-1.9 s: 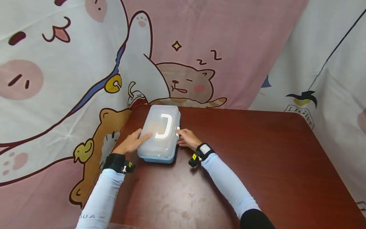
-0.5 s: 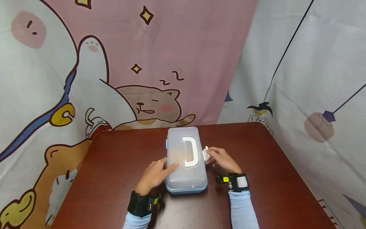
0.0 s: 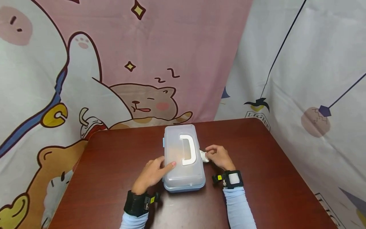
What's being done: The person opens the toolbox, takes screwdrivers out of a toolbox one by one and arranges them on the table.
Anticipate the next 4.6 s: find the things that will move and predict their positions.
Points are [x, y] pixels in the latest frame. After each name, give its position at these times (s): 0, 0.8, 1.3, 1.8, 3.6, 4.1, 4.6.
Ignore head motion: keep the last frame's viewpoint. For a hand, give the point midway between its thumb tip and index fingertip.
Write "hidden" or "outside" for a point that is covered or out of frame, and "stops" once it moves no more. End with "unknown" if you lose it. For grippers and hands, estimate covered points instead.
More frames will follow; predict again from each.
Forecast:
blue toolbox with translucent lid: [184, 158] [181, 157] [174, 156] [168, 159] [166, 161] stops
small black screwdriver: hidden hidden hidden [189, 153] hidden hidden [237, 125]
left hand: [171, 165] [166, 163] [167, 159] [129, 157] [126, 162] stops
right hand: [205, 153] [197, 152] [176, 153] [197, 142] [183, 156] [186, 144] [236, 126]

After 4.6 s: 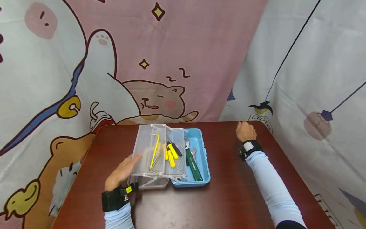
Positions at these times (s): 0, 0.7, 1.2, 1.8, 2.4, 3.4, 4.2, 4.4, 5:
small black screwdriver: [242, 126] [247, 140] [247, 141] stops
small black screwdriver: hidden hidden hidden hidden hidden [226, 140] [223, 156] stops
right hand: [241, 127] [251, 145] [243, 139] [185, 152] [182, 157] [224, 143] [222, 159] [221, 160] [211, 146]

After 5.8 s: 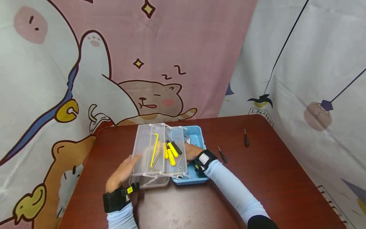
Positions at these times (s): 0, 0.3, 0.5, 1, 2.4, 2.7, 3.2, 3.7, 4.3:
right hand: [177, 157] [176, 154] [176, 153] [193, 140] [264, 148] [258, 142] [220, 133] [171, 145] [168, 153]

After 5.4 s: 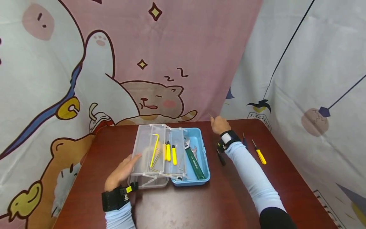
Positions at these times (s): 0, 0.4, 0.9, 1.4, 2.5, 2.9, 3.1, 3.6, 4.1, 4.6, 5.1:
larger black screwdriver: [214, 121] [227, 133] [225, 135] hidden [226, 137] stops
yellow-handled screwdriver: [174, 154] [174, 154] [174, 154] [174, 154] [181, 141] [183, 136] [202, 132] [237, 150] [236, 156] stops
right hand: [212, 123] [225, 135] [225, 137] [211, 129] [172, 152] [180, 141] [198, 136] [236, 152] [236, 160] [220, 149] [181, 143]

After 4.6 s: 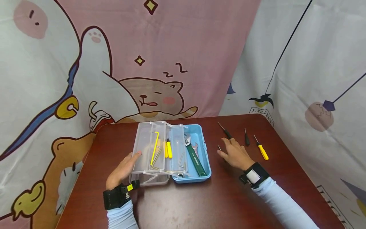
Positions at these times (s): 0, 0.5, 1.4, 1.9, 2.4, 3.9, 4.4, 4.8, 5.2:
yellow-handled screwdriver: [169, 148] [169, 148] [167, 146] [185, 139] [204, 132] [234, 133] stops
right hand: [221, 146] [181, 140] [166, 152] [171, 147] [202, 137] [238, 139] [217, 130] [188, 134] [167, 143]

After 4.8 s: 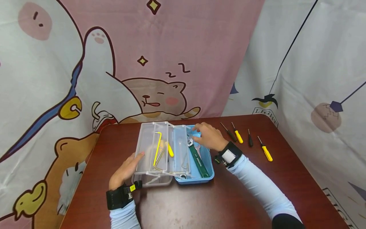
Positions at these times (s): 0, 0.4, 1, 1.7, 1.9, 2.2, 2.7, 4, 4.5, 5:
yellow-handled screwdriver: [170, 149] [170, 149] [171, 142] [197, 124] [212, 127] [248, 135] [273, 152] [266, 167] [266, 168] [267, 170]
right hand: [191, 135] [170, 144] [171, 146] [191, 128] [206, 130] [244, 136] [271, 154] [265, 166] [247, 156] [210, 147]

